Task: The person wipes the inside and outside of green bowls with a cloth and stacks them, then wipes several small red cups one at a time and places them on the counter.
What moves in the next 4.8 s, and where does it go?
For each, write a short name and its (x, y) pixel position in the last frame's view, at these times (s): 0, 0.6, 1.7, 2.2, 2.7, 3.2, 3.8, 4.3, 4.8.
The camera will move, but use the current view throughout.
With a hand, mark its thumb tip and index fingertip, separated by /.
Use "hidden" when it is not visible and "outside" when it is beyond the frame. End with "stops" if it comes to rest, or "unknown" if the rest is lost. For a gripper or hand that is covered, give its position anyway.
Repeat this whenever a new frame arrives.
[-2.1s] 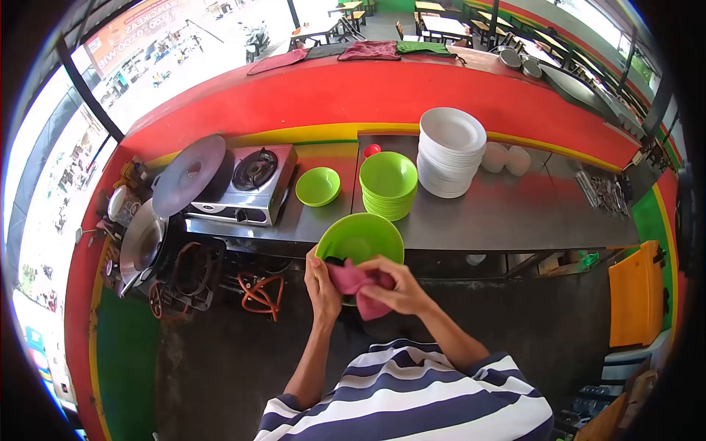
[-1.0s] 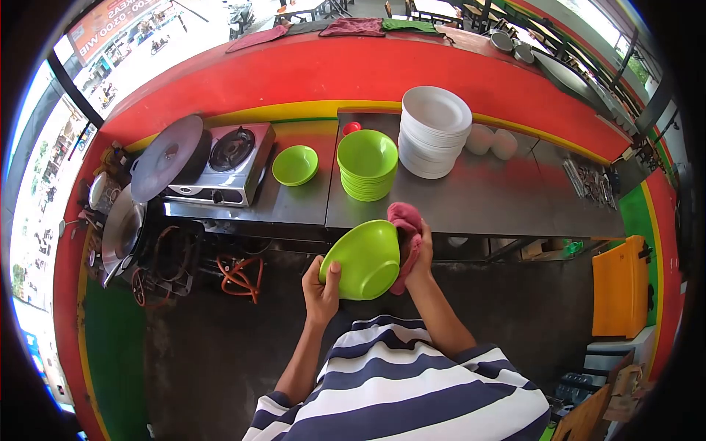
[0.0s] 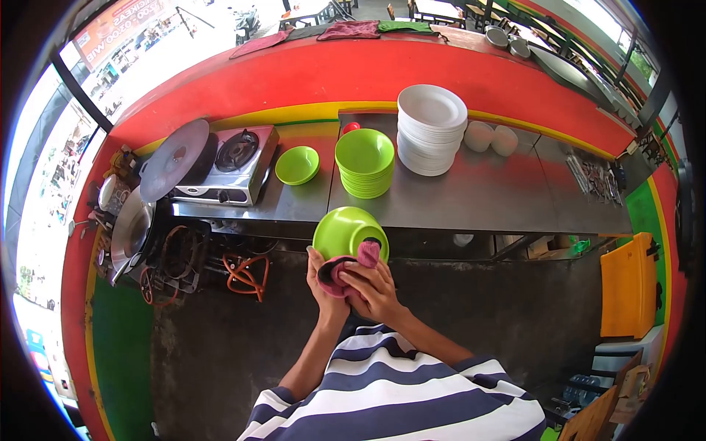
pink wiping cloth: (346, 270) (409, 274) (396, 258) (370, 204) (364, 180) (357, 188) (310, 186) (312, 204) (334, 158)
green bowl: (350, 239) (355, 262) (356, 244) (350, 179) (363, 154) stops
green bowl: (297, 165) (297, 165) (297, 165) (297, 165) (297, 165) (297, 165) (304, 174) (280, 157) (318, 176)
left hand: (312, 253)/(336, 249) (289, 251)/(315, 271) (320, 237)/(326, 227) (314, 165)/(316, 157) (337, 153)/(331, 140) (338, 152)/(327, 139) (290, 181)/(285, 175) (266, 149)/(266, 144) (304, 144)/(315, 136)
right hand: (349, 290)/(345, 275) (413, 246)/(396, 249) (393, 242)/(391, 236) (371, 189)/(376, 185) (368, 171)/(376, 170) (361, 184)/(366, 184) (316, 178)/(315, 179) (321, 194)/(318, 196) (336, 169)/(332, 158)

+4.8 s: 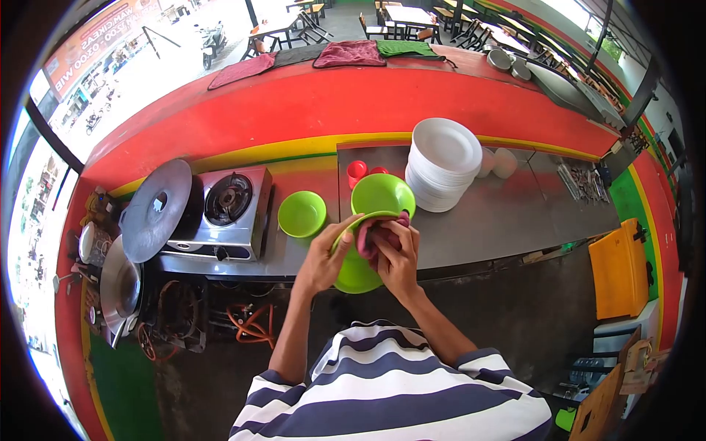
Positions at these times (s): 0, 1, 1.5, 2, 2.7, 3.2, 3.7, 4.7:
pink wiping cloth: (377, 236) (460, 319) (443, 301) (488, 293) (510, 308) (464, 313) (483, 321) (461, 312)
green bowl: (359, 256) (451, 311) (454, 289) (416, 301) (467, 325) (444, 339) (431, 301) (400, 297)
left hand: (352, 233)/(358, 216) (453, 324)/(446, 299) (441, 305)/(436, 282) (378, 292)/(398, 285) (454, 345)/(452, 335) (456, 316)/(445, 319) (395, 305)/(415, 299) (359, 295)/(376, 287)
right hand: (380, 248)/(377, 238) (467, 322)/(469, 306) (435, 308)/(440, 291) (497, 292)/(504, 280) (510, 303)/(497, 303) (470, 315)/(481, 306) (473, 329)/(487, 326) (463, 302)/(464, 292)

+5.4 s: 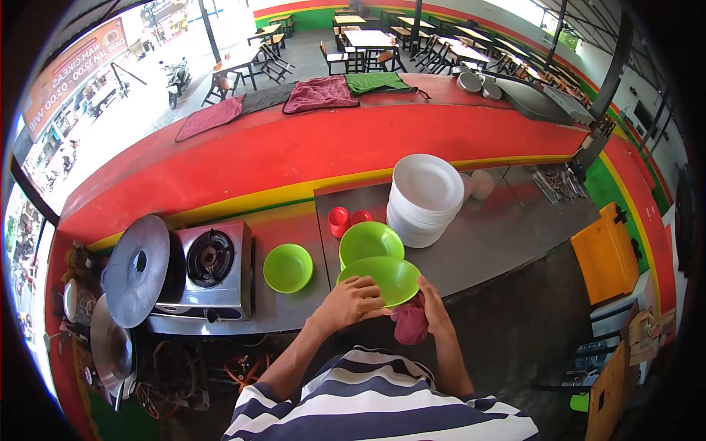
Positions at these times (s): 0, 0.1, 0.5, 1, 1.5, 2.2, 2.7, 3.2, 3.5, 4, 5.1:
pink wiping cloth: (409, 322) (403, 318) (388, 301) (377, 314) (370, 320) (337, 322) (289, 296) (304, 304) (310, 285) (314, 298) (478, 326)
green bowl: (379, 281) (378, 273) (374, 253) (372, 248) stops
green bowl: (288, 268) (288, 268) (288, 268) (288, 268) (289, 269) (264, 289) (274, 295) (286, 286) (309, 291) (297, 286) (470, 361)
left hand: (388, 313)/(382, 304) (381, 307)/(382, 296) (361, 283)/(365, 275) (307, 273)/(289, 261) (285, 284)/(280, 282) (247, 290)/(246, 284) (254, 295)/(258, 289) (267, 292)/(269, 280) (289, 290)/(290, 277) (281, 295)/(277, 280) (457, 359)/(446, 344)
right hand: (422, 276)/(403, 281) (414, 276)/(401, 277) (397, 268)/(393, 266) (398, 290)/(392, 292) (384, 296)/(376, 298) (343, 299)/(336, 299) (292, 303)/(294, 276) (287, 312)/(289, 298) (301, 281)/(312, 263) (299, 309)/(300, 290) (470, 332)/(487, 302)

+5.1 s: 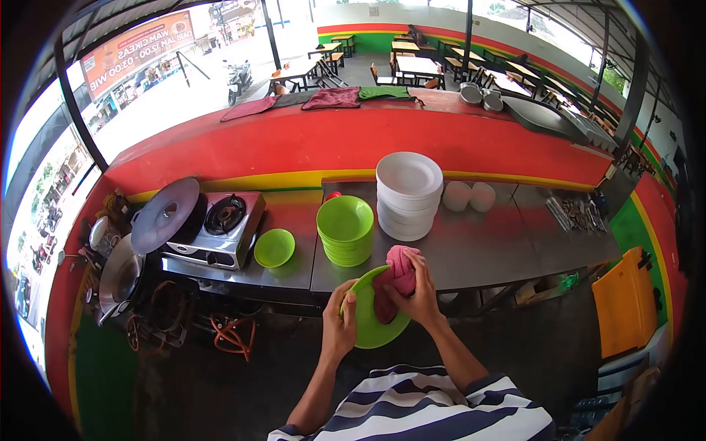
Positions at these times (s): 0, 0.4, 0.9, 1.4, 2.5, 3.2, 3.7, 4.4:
pink wiping cloth: (395, 279) (421, 297) (422, 299) (392, 289) (371, 277) (387, 300) (407, 283) (389, 287)
green bowl: (375, 309) (395, 304) (403, 328) (376, 278) (351, 303) (360, 318) (389, 311) (360, 295)
left hand: (353, 291)/(353, 280) (372, 300)/(370, 285) (383, 308)/(382, 300) (344, 290)/(341, 272) (328, 283)/(332, 273) (351, 296)/(348, 288) (378, 295)/(377, 282) (342, 274)/(347, 274)
right hand: (388, 285)/(405, 253) (418, 297)/(426, 277) (414, 302)/(422, 277) (395, 283)/(404, 270) (366, 280)/(370, 261) (385, 301)/(385, 283) (405, 290)/(411, 271) (386, 283)/(391, 269)

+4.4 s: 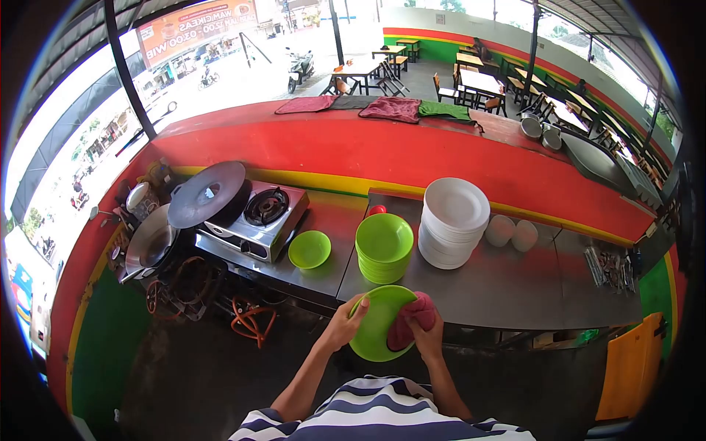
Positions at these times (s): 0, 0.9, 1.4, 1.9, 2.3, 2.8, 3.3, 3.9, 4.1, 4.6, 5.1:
pink wiping cloth: (411, 320) (412, 344) (468, 322) (458, 320) (473, 331) (458, 310) (459, 325) (440, 323) (454, 314) (422, 325) (433, 344)
green bowl: (382, 323) (415, 347) (396, 338) (426, 340) (424, 348) (413, 323) (416, 329) (414, 353) (410, 325) (413, 304) (405, 353)
left hand: (368, 302)/(374, 299) (397, 327)/(405, 323) (371, 314)/(387, 314) (394, 329)/(403, 332) (413, 330)/(414, 347) (392, 305)/(390, 327) (408, 313)/(413, 327) (418, 321)/(414, 338) (386, 304)/(397, 322) (398, 310)/(406, 324) (397, 330)/(385, 350)
right hand: (410, 316)/(418, 302) (414, 339)/(405, 331) (487, 335)/(475, 305) (476, 320)/(461, 319) (475, 334)/(473, 327) (454, 319)/(461, 303) (462, 314)/(461, 305) (440, 337)/(445, 316) (449, 329)/(459, 307) (405, 347)/(415, 323) (443, 325)/(429, 325)

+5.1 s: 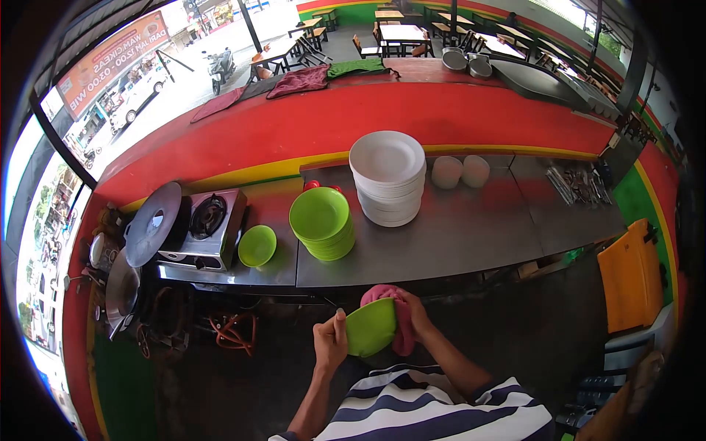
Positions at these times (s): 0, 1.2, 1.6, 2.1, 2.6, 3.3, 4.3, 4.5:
pink wiping cloth: (395, 312) (344, 245) (334, 238) (320, 256) (296, 278) (283, 267) (256, 267) (280, 283)
green bowl: (370, 327) (314, 240) (316, 224) (318, 212) stops
green bowl: (257, 246) (257, 246) (257, 246) (257, 246) (257, 246) (255, 250) (265, 278) (271, 301)
left hand: (342, 311)/(340, 333) (278, 232)/(285, 229) (282, 219)/(285, 214) (286, 220)/(282, 211) (249, 251)/(227, 254) (248, 264)/(239, 256) (238, 283)/(244, 272) (248, 309)/(253, 291)
right hand: (398, 290)/(384, 293) (343, 234)/(350, 228) (335, 227)/(343, 222) (330, 239)/(334, 235) (297, 263)/(297, 262) (281, 254)/(288, 251) (254, 274)/(254, 263) (280, 297)/(279, 284)

